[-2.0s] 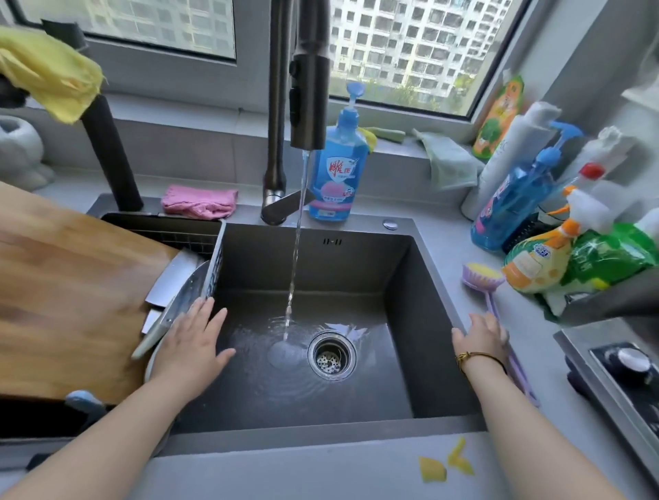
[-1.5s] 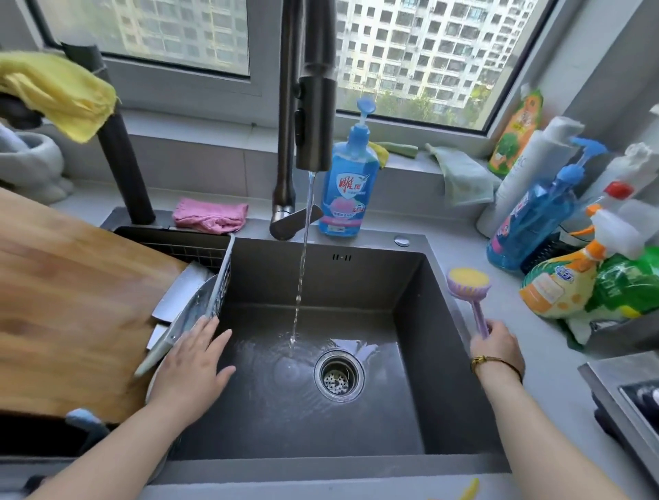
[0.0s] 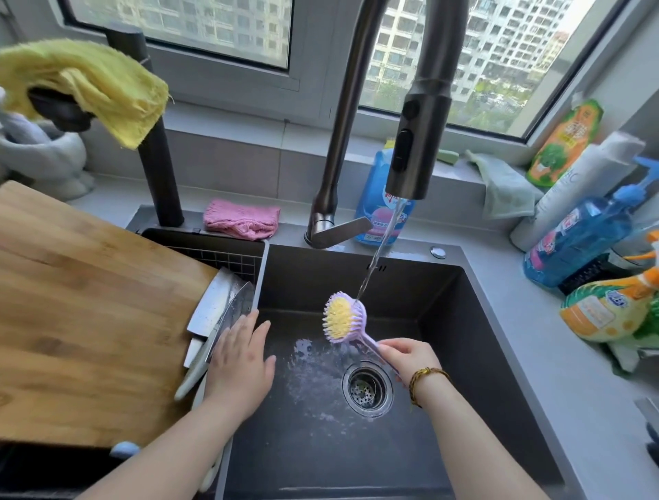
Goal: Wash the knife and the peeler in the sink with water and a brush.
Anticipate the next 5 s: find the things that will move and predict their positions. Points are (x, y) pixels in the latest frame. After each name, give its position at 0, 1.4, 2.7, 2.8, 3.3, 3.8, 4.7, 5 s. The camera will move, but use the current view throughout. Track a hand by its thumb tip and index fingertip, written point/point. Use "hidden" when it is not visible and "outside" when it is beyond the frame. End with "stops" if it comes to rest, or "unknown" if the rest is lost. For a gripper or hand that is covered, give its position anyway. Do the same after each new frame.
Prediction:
purple dish brush with yellow bristles: (383, 355) (379, 363) (411, 362) (417, 409) (432, 369) (542, 348) (535, 347) (535, 347)
left hand: (275, 340)/(266, 302) (272, 337)/(267, 301) (272, 335)/(266, 301) (273, 337)/(267, 302) (280, 344)/(268, 301) (291, 333)/(275, 293) (272, 325)/(256, 291) (271, 323)/(255, 287)
right hand: (377, 346)/(368, 346) (371, 349)/(364, 357) (405, 355)/(401, 353) (402, 387)/(399, 387) (430, 363)/(426, 372) (531, 348)/(528, 349) (494, 314)/(500, 309) (387, 252)/(388, 248)

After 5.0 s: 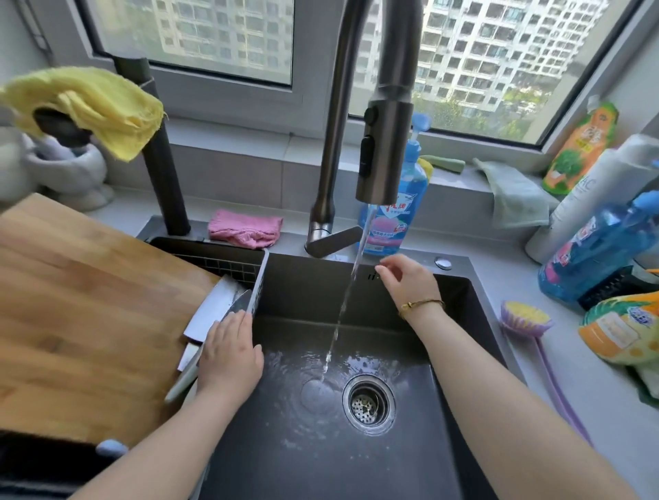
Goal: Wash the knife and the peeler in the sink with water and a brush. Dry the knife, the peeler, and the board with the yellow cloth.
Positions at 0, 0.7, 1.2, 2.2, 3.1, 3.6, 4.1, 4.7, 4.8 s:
yellow cloth: (98, 106) (98, 106) (98, 106) (88, 127) (162, 382) (217, 382) (231, 390) (284, 401) (282, 403)
left hand: (261, 329)/(247, 293) (233, 349)/(226, 339) (2, 312)/outside outside (124, 327)/(142, 331) (183, 377)/(180, 361) (209, 338)/(202, 346) (208, 407)/(180, 413) (212, 419)/(182, 421)
right hand: (378, 260)/(381, 256) (355, 229)/(361, 235) (205, 209)/(215, 181) (69, 139)/(67, 116) (149, 397)/(157, 379) (201, 392)/(205, 384) (211, 366)/(224, 367) (274, 371)/(293, 388) (270, 374)/(290, 390)

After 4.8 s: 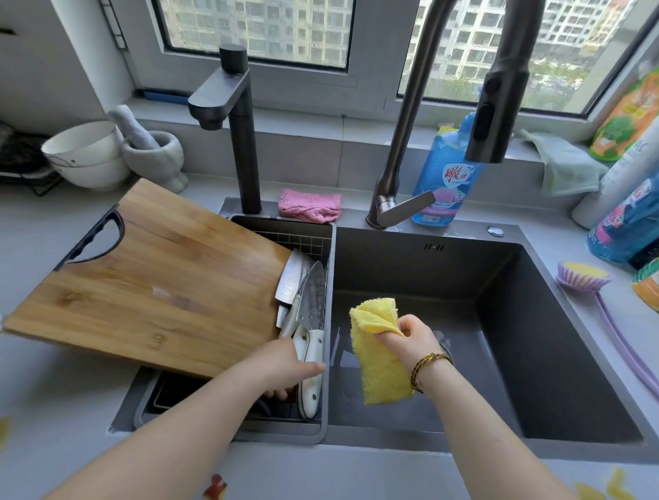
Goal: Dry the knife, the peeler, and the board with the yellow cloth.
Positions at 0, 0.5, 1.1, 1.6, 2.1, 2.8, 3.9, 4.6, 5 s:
yellow cloth: (379, 348) (378, 350) (390, 344) (373, 336) (315, 304) (393, 288) (435, 306) (358, 301) (331, 309)
large white-handled knife: (314, 332) (311, 319) (288, 300) (311, 329) (330, 309) (324, 315) (325, 313) (324, 322) (314, 320)
left hand: (322, 361)/(295, 364) (319, 354)/(312, 359) (281, 352)/(270, 350) (288, 364)/(283, 364) (298, 337)/(290, 323) (303, 331)/(296, 319) (276, 387)/(284, 337) (295, 328)/(294, 344) (291, 331)/(290, 348)
right hand: (370, 323)/(391, 334) (370, 322)/(387, 334) (391, 310)/(402, 314) (372, 303)/(385, 303) (313, 317)/(313, 287) (400, 288)/(396, 264) (447, 289)/(445, 269) (367, 296)/(358, 279) (344, 316)/(327, 295)

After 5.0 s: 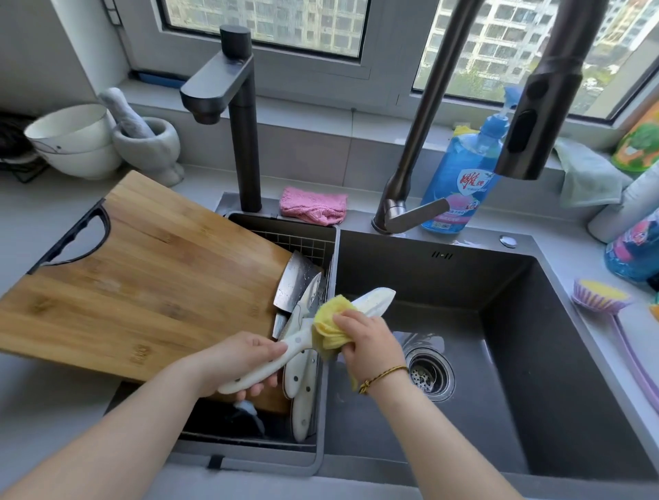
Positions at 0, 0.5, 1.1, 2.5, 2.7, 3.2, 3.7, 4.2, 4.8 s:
yellow cloth: (333, 323) (410, 304) (387, 313) (407, 356) (389, 315) (307, 331) (153, 341) hidden hidden
large white-handled knife: (314, 335) (318, 338) (317, 340) (315, 327) (320, 323) (254, 366) hidden hidden hidden
left hand: (288, 346)/(287, 365) (289, 345)/(288, 364) (288, 346)/(287, 364) (285, 329)/(293, 344) (298, 334)/(306, 326) (254, 365)/(265, 335) unknown
right hand: (346, 332)/(329, 307) (418, 300)/(413, 281) (404, 312)/(391, 291) (416, 329)/(408, 305) (399, 295)/(394, 262) (306, 379)/(295, 323) (104, 346)/(72, 310) unknown

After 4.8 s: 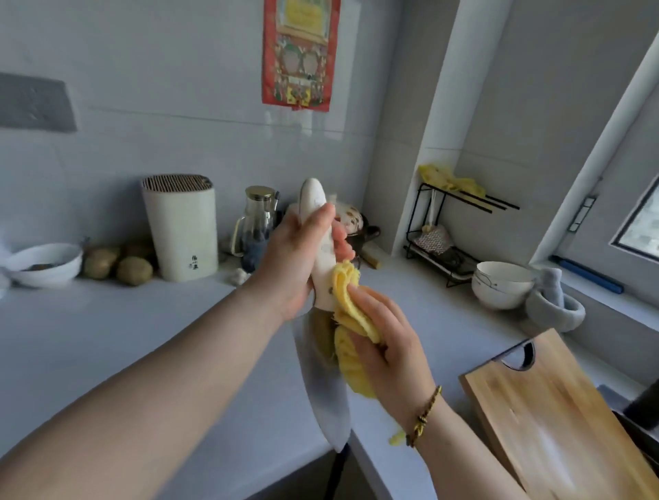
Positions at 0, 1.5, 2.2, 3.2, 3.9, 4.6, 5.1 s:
yellow cloth: (352, 325) (253, 258) (254, 259) (260, 267) (330, 314) outside outside
large white-handled knife: (322, 320) (164, 94) (186, 122) (193, 166) stops
left hand: (329, 203)/(341, 223) outside/(147, 32) (176, 52)/(184, 70) (204, 152)/(196, 147) (270, 222)/(271, 222) outside outside
right hand: (351, 325)/(338, 281) (255, 259)/(249, 227) (255, 259)/(251, 236) (265, 274)/(259, 243) (334, 309)/(330, 285) outside outside

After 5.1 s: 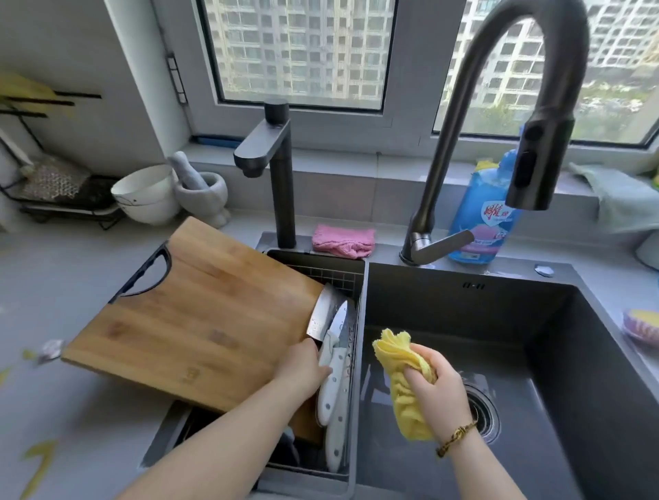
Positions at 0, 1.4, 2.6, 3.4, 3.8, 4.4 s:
yellow cloth: (402, 379) (303, 300) (346, 312) (88, 326) outside outside
small white-handled paring knife: (332, 336) (256, 334) (238, 330) outside outside hidden
left hand: (329, 360)/(316, 353) (248, 354)/(262, 335) (222, 341)/(225, 308) (40, 348)/outside outside unknown
right hand: (402, 361)/(398, 344) (313, 346)/(288, 310) (359, 308)/(351, 280) (68, 368)/(72, 328) outside outside

